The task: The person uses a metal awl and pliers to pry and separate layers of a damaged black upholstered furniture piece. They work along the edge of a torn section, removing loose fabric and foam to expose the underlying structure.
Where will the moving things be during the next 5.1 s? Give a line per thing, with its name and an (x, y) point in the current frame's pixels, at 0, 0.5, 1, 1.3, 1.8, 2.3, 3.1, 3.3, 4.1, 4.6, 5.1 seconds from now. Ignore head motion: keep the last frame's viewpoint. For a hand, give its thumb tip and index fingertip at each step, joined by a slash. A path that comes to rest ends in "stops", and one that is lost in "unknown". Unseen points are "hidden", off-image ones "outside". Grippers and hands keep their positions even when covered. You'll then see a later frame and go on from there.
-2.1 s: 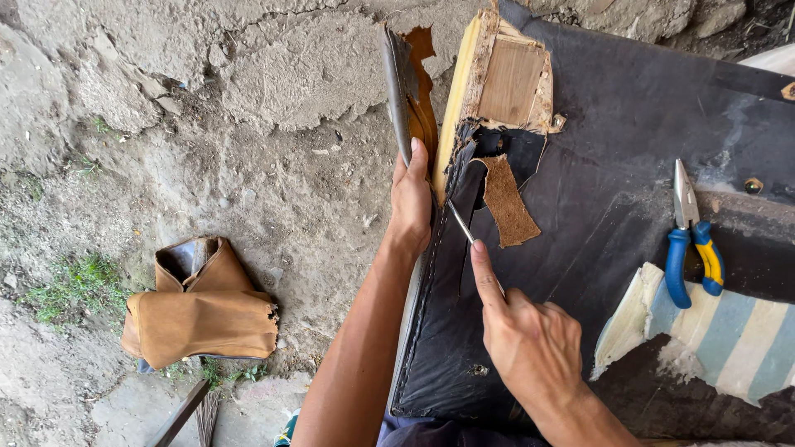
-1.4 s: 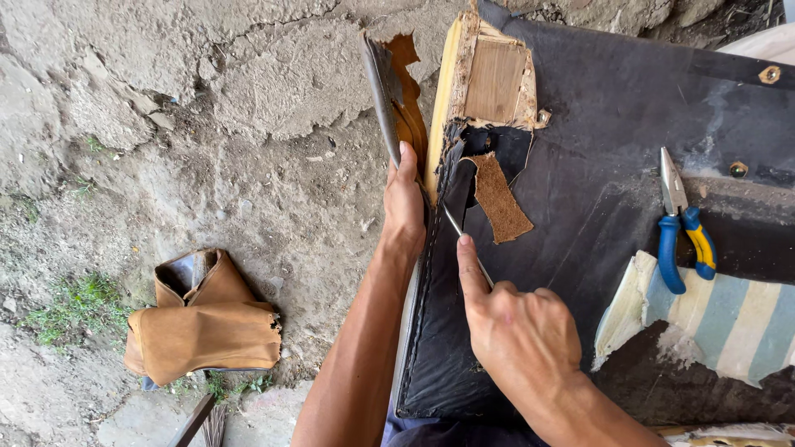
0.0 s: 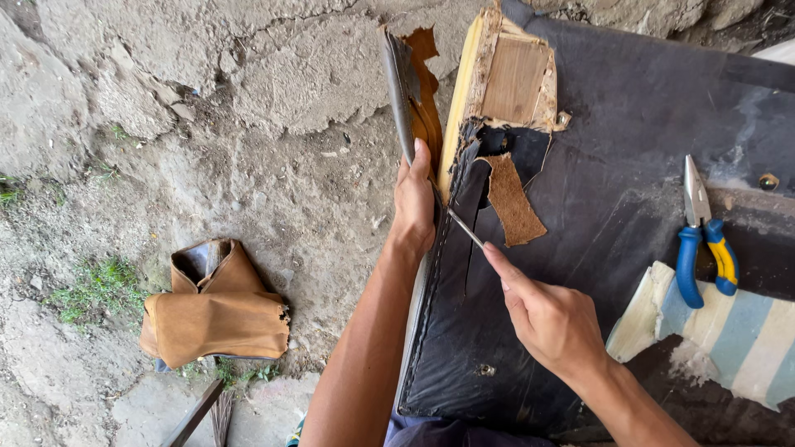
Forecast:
thin metal awl: (473, 237) (486, 248) (477, 232) (474, 231) (501, 243) (480, 244) (476, 247) (474, 246) (479, 252) (462, 255) (471, 247)
left hand: (418, 143)/(426, 137) (420, 143)/(426, 137) (420, 143)/(430, 136) (419, 144)/(429, 136) (421, 144)/(429, 135) (424, 144)/(430, 136) (420, 142)/(430, 133) (419, 141)/(431, 132) (409, 144)/(423, 153) (415, 143)/(427, 138) (414, 144)/(430, 138)
right hand: (507, 288)/(494, 242) (508, 287)/(496, 245) (510, 283)/(499, 235) (500, 278)/(491, 231) (521, 285)/(513, 245) (509, 283)/(497, 247) (510, 306)/(496, 248) (507, 306)/(489, 249) (514, 279)/(482, 257) (500, 309)/(487, 258) (502, 311)/(483, 250)

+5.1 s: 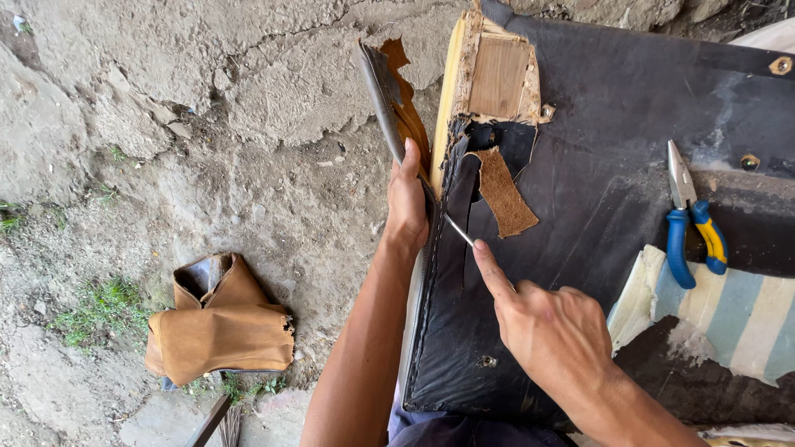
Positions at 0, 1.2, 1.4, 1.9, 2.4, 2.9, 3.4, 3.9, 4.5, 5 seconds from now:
thin metal awl: (467, 238) (470, 242) (468, 249) (468, 248) (465, 250) (461, 245) (471, 265) (467, 251) (461, 247) (464, 275)
gray and brown leather upholstery flap: (394, 113) (393, 110) (393, 109) (394, 104) (389, 113) (387, 110) (402, 103) (429, 102) stops
left hand: (407, 143)/(423, 138) (403, 140)/(430, 144) (406, 137)/(430, 136) (421, 158)/(420, 152) (419, 158)/(420, 154) (410, 159)/(420, 155) (420, 167)/(429, 162) (411, 202)/(431, 205) (412, 206)/(424, 203) (411, 206)/(421, 202)
right hand: (500, 300)/(479, 240) (490, 272)/(474, 238) (495, 278)/(464, 252) (498, 295)/(482, 243) (509, 307)/(479, 245) (489, 286)/(478, 240) (497, 297)/(468, 266) (499, 302)/(486, 249) (493, 305)/(479, 251) (487, 308)/(469, 272)

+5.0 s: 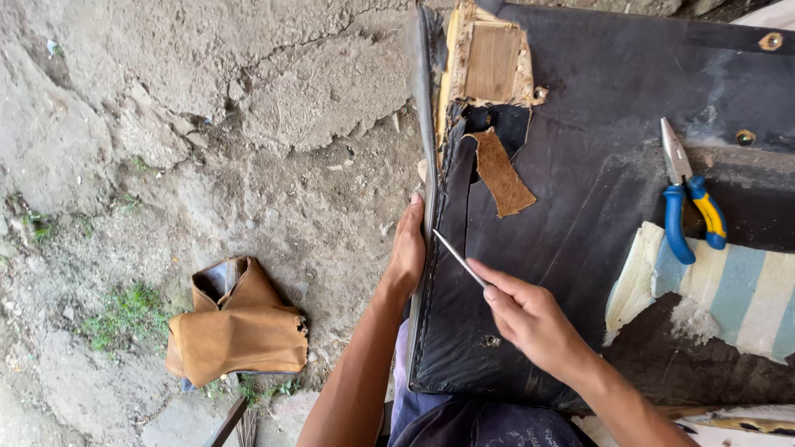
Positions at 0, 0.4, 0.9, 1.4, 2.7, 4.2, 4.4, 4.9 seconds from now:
thin metal awl: (462, 261) (459, 240) (459, 240) (450, 237) (458, 245) (457, 246) stops
right hand: (485, 291)/(468, 257) (492, 286)/(474, 232) (489, 292)/(475, 237) (488, 301)/(470, 240) (495, 294)/(474, 242) (483, 288)/(471, 242) (494, 295)/(472, 245) (491, 308)/(468, 251)

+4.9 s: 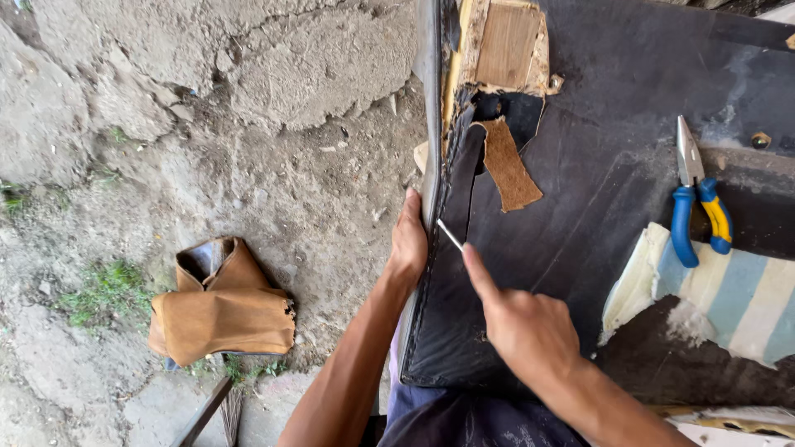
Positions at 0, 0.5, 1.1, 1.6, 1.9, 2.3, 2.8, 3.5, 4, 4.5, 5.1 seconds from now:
thin metal awl: (456, 242) (464, 249) (465, 260) (465, 251) (465, 253) (457, 246) (464, 257) (461, 254) (457, 257) stops
right hand: (495, 309)/(474, 250) (491, 287)/(481, 246) (488, 294)/(472, 258) (500, 306)/(479, 249) (495, 310)/(478, 249) (504, 310)/(473, 250) (486, 288)/(470, 252) (497, 298)/(479, 250) (488, 313)/(475, 256) (497, 317)/(473, 252) (480, 296)/(471, 255)

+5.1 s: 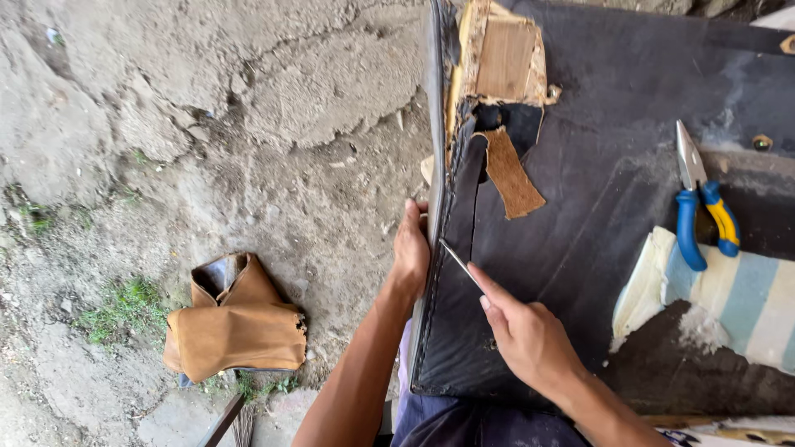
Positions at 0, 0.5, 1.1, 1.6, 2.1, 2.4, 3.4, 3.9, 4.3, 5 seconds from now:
thin metal awl: (461, 262) (480, 264) (475, 270) (464, 265) (473, 276) (469, 276) (464, 277) (456, 278) (473, 286) (470, 287)
gray and brown leather upholstery flap: (436, 93) (441, 76) (443, 83) (437, 83) (437, 84) (437, 87) (438, 86) (433, 94) (443, 86) (445, 91)
left hand: (406, 197)/(441, 203) (417, 202)/(422, 199) (477, 260)/(420, 219) (464, 252)/(419, 219) (471, 255)/(419, 219) (468, 252)/(419, 217) (467, 254)/(417, 220) (458, 252)/(424, 223) (462, 250)/(423, 223) (472, 271)/(424, 224)
right hand: (485, 296)/(475, 256) (508, 309)/(494, 268) (499, 321)/(486, 265) (493, 324)/(472, 265) (493, 317)/(480, 283) (487, 317)/(482, 275) (476, 334)/(482, 282) (472, 344)/(467, 282) (490, 309)/(471, 281) (495, 323)/(481, 283)

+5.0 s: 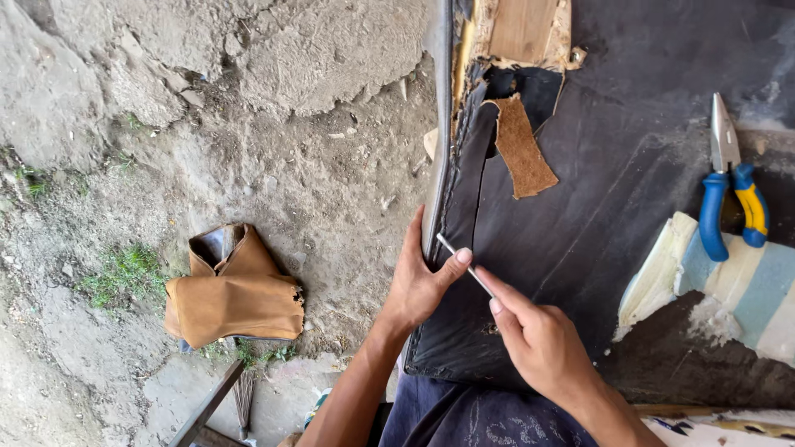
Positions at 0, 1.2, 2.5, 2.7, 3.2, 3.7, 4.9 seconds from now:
thin metal awl: (471, 269) (486, 261) (462, 261) (459, 259) (471, 266) (471, 267) (459, 268)
left hand: (473, 253)/(423, 205) (363, 215)/(359, 201) (465, 244)/(414, 201) (462, 243)/(414, 202) (464, 244)/(412, 203) (474, 256)/(413, 199) (465, 258)/(410, 201)
right hand: (496, 307)/(482, 265) (503, 307)/(500, 259) (483, 320)/(473, 250) (477, 320)/(471, 254) (487, 295)/(473, 262) (496, 302)/(484, 259) (477, 330)/(468, 268)

